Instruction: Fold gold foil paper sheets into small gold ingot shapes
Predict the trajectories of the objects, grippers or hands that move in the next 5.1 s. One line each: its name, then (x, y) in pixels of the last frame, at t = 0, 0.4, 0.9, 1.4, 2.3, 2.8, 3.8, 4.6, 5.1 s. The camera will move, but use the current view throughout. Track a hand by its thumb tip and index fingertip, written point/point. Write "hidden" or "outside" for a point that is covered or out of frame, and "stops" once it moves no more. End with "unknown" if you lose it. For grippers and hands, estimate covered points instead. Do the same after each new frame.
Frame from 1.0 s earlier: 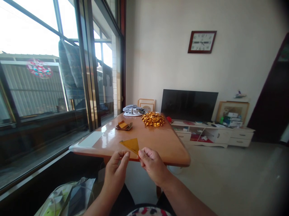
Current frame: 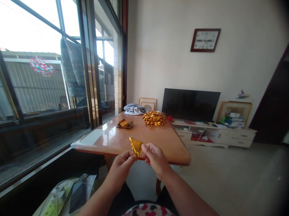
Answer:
folded gold foil paper sheet: (136, 146) (142, 147) (142, 146) (145, 145) (144, 146) (141, 147) (142, 152) (140, 152) (138, 152)
left hand: (138, 155)/(138, 160) (138, 154)/(142, 158) (141, 158)/(144, 158) (143, 160)/(144, 158) (138, 154)/(141, 155) (135, 152)/(135, 157) (137, 156)/(137, 154) (135, 155)/(134, 155) (134, 154)/(133, 153)
right hand: (144, 145)/(143, 154) (145, 147)/(146, 155) (146, 147)/(147, 155) (148, 146)/(149, 153) (146, 149)/(146, 155) (146, 148)/(145, 146) (149, 154)/(148, 150) (146, 153)/(144, 148) (146, 155)/(142, 152)

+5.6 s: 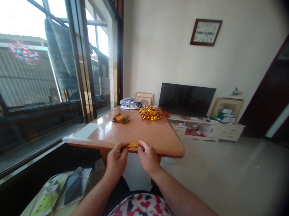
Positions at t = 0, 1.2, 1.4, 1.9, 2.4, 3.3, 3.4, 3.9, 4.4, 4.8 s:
left hand: (129, 147)/(129, 145) (130, 150)/(130, 145) (129, 149)/(130, 145) (129, 150)/(129, 145) (128, 149)/(129, 145) (128, 150)/(132, 144) (128, 150)/(132, 144) (129, 149)/(130, 142) (131, 151)/(135, 142) (130, 151)/(134, 143)
right hand: (140, 148)/(138, 141) (141, 149)/(138, 143) (141, 150)/(138, 143) (140, 151)/(136, 146) stops

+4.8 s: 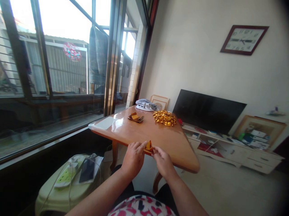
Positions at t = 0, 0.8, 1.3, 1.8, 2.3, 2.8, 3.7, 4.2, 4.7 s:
folded gold foil paper sheet: (149, 146) (152, 150) (146, 146) (149, 150) (150, 148) (148, 146) (152, 149) (154, 148) (155, 149)
left hand: (144, 150)/(148, 143) (145, 151)/(151, 146) (143, 149)/(145, 144) (144, 145)/(146, 149) (143, 144)/(146, 147) (146, 147)/(146, 147) (150, 147)/(151, 146) (150, 148)/(151, 146) (152, 151)/(152, 149)
right hand: (153, 153)/(150, 147) (157, 148)/(154, 147) (153, 151)/(153, 148) (156, 151)/(155, 157) (157, 151)/(154, 155) (155, 150)/(150, 155) (162, 147)/(159, 146) (163, 146)/(161, 147) (161, 146)/(161, 149)

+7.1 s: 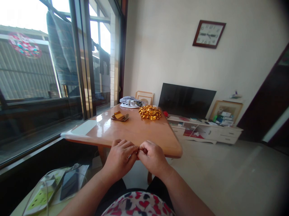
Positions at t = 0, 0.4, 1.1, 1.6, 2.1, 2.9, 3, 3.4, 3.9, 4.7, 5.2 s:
folded gold foil paper sheet: (137, 153) (138, 152) (140, 148) (137, 157) (139, 157) (131, 148) (131, 149) (131, 148) (138, 139) (136, 143) (139, 147)
left hand: (137, 152)/(139, 153) (138, 153)/(140, 154) (135, 145)/(138, 143) (139, 149)/(140, 149) (140, 152)/(138, 153) (131, 139)/(129, 144) (130, 140)/(129, 144) (131, 139)/(132, 141) (134, 142)/(134, 139) (134, 143)/(134, 143) (136, 146)/(139, 147)
right hand: (142, 152)/(143, 155) (143, 152)/(143, 154) (144, 145)/(145, 147) (142, 151)/(143, 152) (142, 151)/(142, 150) (140, 149)/(139, 143) (138, 153)/(135, 144) (138, 147)/(136, 147) (145, 140)/(146, 140) (143, 140)/(142, 141) (142, 142)/(142, 142)

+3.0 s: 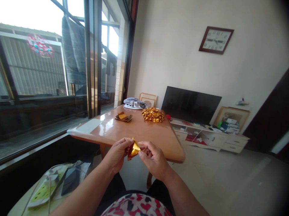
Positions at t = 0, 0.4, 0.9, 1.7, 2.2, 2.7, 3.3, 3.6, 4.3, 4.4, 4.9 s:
folded gold foil paper sheet: (134, 149) (134, 148) (141, 141) (139, 144) (142, 148) (142, 150) (141, 153) (141, 151) (140, 149) (141, 149) hidden
left hand: (134, 141)/(133, 145) (135, 139)/(135, 142) (138, 143)/(138, 140) (138, 144)/(137, 144) (140, 147)/(142, 148) (140, 148)/(142, 151) (140, 150)/(141, 153) (140, 150)/(140, 153) (140, 150)/(141, 149) (140, 150)/(142, 150) (140, 148)/(141, 149)
right hand: (141, 154)/(139, 145) (141, 149)/(139, 148) (148, 142)/(149, 142) (147, 141)/(146, 143) (145, 144)/(145, 144) (146, 144)/(144, 146) (148, 148)/(146, 149) (147, 148)/(144, 149) (144, 147)/(142, 148) (146, 147)/(143, 149) (145, 149)/(142, 150)

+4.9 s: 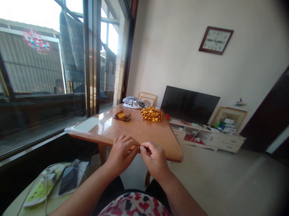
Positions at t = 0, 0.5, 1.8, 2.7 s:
left hand: (139, 147)/(140, 148) (140, 149)/(140, 149) (128, 138)/(130, 137) (125, 136)/(124, 128)
right hand: (144, 149)/(141, 149) (144, 149)/(142, 152) (144, 136)/(141, 135) (141, 139)/(138, 133)

